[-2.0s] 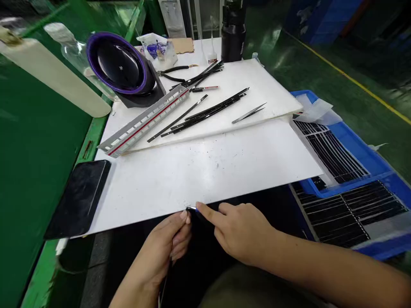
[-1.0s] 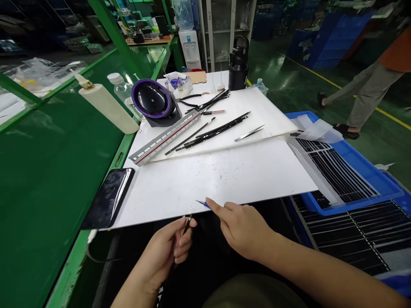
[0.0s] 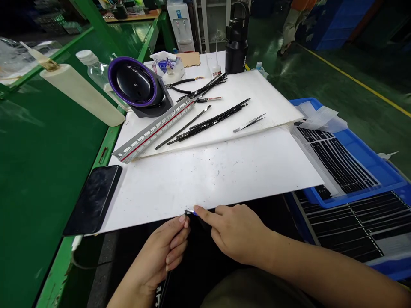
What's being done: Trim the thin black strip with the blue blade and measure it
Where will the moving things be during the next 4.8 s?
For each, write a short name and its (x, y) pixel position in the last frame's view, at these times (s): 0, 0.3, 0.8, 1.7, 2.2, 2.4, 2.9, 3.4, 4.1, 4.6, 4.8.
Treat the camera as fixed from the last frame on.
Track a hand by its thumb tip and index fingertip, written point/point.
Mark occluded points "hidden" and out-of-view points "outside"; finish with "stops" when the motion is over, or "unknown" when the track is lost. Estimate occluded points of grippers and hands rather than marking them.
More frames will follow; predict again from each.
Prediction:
blue utility knife: (196, 214) (197, 214) (197, 215) (199, 215) (198, 215) (216, 220) (215, 220) (212, 225) (214, 229) (194, 218) (192, 218)
right hand: (213, 225)/(196, 207) (213, 226)/(197, 208) (213, 225)/(196, 206) (213, 229)/(198, 209) (214, 229)/(197, 209) (215, 231)/(197, 210) (212, 231)/(197, 209) (215, 241)/(196, 214) (219, 244)/(198, 214) (214, 249)/(195, 215) (213, 248)/(194, 213)

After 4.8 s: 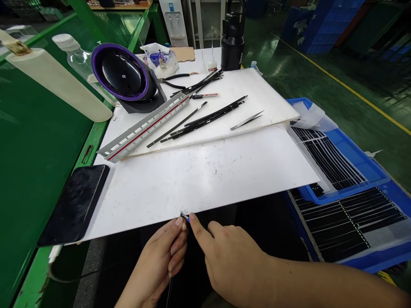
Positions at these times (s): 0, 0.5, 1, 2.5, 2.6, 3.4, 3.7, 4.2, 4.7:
blue utility knife: (189, 220) (189, 220) (188, 220) (193, 217) (193, 217) (193, 217) (193, 217) (206, 209) (198, 213)
thin black strip: (171, 279) (169, 280) (170, 281) (163, 280) (163, 279) (164, 279) (163, 280) (167, 268) (169, 273)
left hand: (184, 216)/(186, 232) (183, 216)/(185, 232) (184, 217)/(185, 231) (184, 217)/(182, 233) (184, 216)/(181, 235) (183, 216)/(178, 239) (184, 216)/(177, 240) (185, 223)/(190, 232) (187, 216)/(182, 238)
right hand: (212, 251)/(191, 215) (211, 254)/(191, 218) (208, 254)/(190, 216) (214, 230)/(191, 209) (213, 230)/(191, 210) (212, 231)/(191, 209) (212, 233)/(192, 210) (225, 228)/(205, 204) (218, 227)/(198, 206)

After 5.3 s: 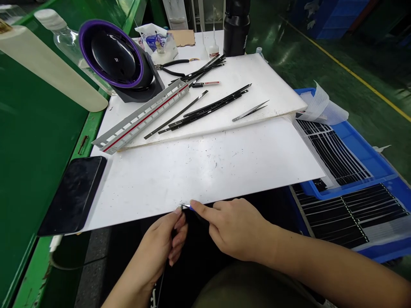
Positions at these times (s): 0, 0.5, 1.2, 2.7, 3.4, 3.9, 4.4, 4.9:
blue utility knife: (193, 209) (214, 214) (213, 218) (206, 200) (201, 206) (194, 210) stops
thin black strip: (166, 265) (165, 264) (165, 267) (153, 262) (168, 266) stops
left hand: (184, 205)/(178, 230) (182, 206)/(177, 231) (181, 206)/(178, 233) (167, 217)/(155, 243) (187, 209)/(182, 231) (184, 208)/(180, 233) stops
right hand: (211, 222)/(191, 202) (211, 226)/(192, 203) (213, 231)/(193, 207) (223, 219)/(205, 194) (218, 219)/(200, 199) (211, 223)/(194, 203) (212, 226)/(195, 205) (211, 227)/(194, 204)

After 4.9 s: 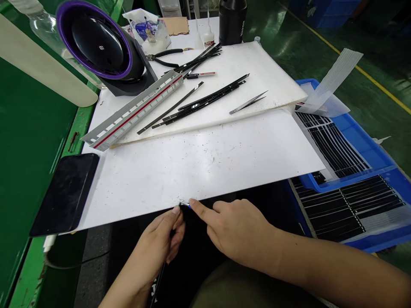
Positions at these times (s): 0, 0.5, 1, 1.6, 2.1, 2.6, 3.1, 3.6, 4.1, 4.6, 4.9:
blue utility knife: (192, 207) (212, 212) (199, 197) (192, 206) (191, 207) (192, 205) (190, 208) (236, 156) (225, 149) (239, 157) (239, 157)
thin black strip: (164, 264) (163, 264) (152, 264) (160, 266) (161, 264) (156, 264) (158, 264) (156, 262) (185, 253) (216, 228) (232, 216)
left hand: (181, 204)/(176, 231) (181, 205)/(175, 231) (166, 220)/(155, 254) (181, 206)/(176, 230) (181, 205)/(178, 230) (177, 206)/(171, 230) (177, 206)/(173, 231) (164, 212)/(179, 231) (191, 210)/(207, 234) (218, 198)/(229, 222) (233, 202)/(243, 229)
right hand: (208, 223)/(191, 200) (212, 226)/(192, 202) (220, 215)/(199, 192) (211, 219)/(193, 200) (210, 223)/(190, 201) (211, 219)/(192, 198) (207, 222)/(189, 201) (247, 174)/(232, 149) (238, 164)/(222, 151) (233, 187)/(220, 188) (232, 193)/(231, 203)

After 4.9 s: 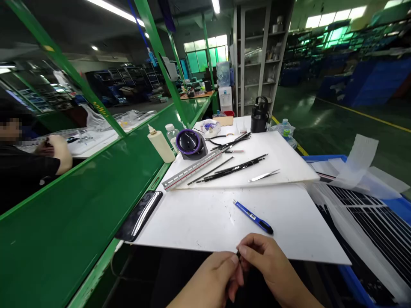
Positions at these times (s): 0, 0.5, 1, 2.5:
thin black strip: (235, 269) (246, 234) (243, 207) (229, 214)
gray slotted gauge with red stripe: (193, 170) (191, 170) (203, 202) (232, 207)
left hand: (238, 256)/(243, 289) (169, 191)/(170, 185) (155, 242)/(163, 234) (178, 242)/(184, 244)
right hand: (237, 246)/(237, 257) (298, 217)/(299, 216) (304, 183)/(305, 182) (287, 174)/(288, 176)

